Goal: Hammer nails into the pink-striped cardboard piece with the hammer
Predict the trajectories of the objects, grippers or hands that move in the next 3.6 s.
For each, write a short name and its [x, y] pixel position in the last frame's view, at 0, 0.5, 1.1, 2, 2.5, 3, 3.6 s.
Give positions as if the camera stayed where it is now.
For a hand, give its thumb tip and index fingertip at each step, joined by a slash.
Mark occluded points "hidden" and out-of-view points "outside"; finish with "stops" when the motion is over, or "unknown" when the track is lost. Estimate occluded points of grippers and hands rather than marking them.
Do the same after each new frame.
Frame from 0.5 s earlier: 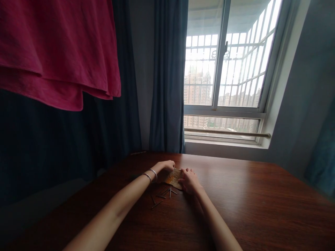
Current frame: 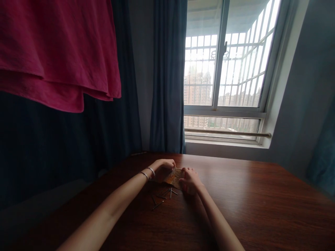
pink-striped cardboard piece: [177, 178] [200, 186] [225, 219] [214, 218] [217, 220] stops
metal nail: [174, 172] hidden hidden hidden hidden hidden [169, 188]
left hand: [170, 170]/[173, 171] [193, 173]/[195, 174] [211, 196]/[211, 199] [203, 195]/[203, 196] [178, 185]/[175, 188] [151, 201]/[152, 201] [168, 189]/[169, 189]
right hand: [181, 180]/[183, 171] [203, 171]/[202, 172] [222, 196]/[218, 194] [216, 197]/[214, 196] [216, 196]/[214, 190] [223, 187]/[219, 183] [214, 197]/[211, 188]

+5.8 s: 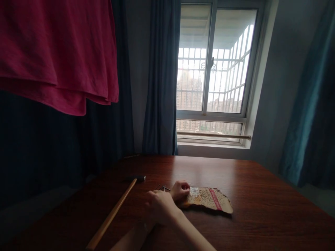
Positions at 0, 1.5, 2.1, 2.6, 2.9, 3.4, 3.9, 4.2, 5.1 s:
wooden-handled hammer: [120, 202] [132, 190] [140, 179] [191, 182] [203, 197] [203, 193] [204, 192] [204, 191] [201, 193]
right hand: [149, 204]/[148, 199] [122, 207]/[133, 190] [137, 184]/[139, 183] [198, 194]/[196, 201] [210, 211]/[210, 225] [209, 207]/[209, 218] [212, 205]/[210, 217] [212, 204]/[210, 215] [209, 206]/[207, 217]

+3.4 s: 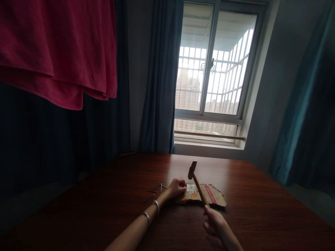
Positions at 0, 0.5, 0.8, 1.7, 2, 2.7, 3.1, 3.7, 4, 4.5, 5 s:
right hand: [206, 204]/[205, 215] [208, 203]/[206, 213] [209, 201]/[206, 212] [205, 203]/[203, 214] [205, 204]/[202, 214] [209, 200]/[205, 209] [206, 200]/[201, 209] stops

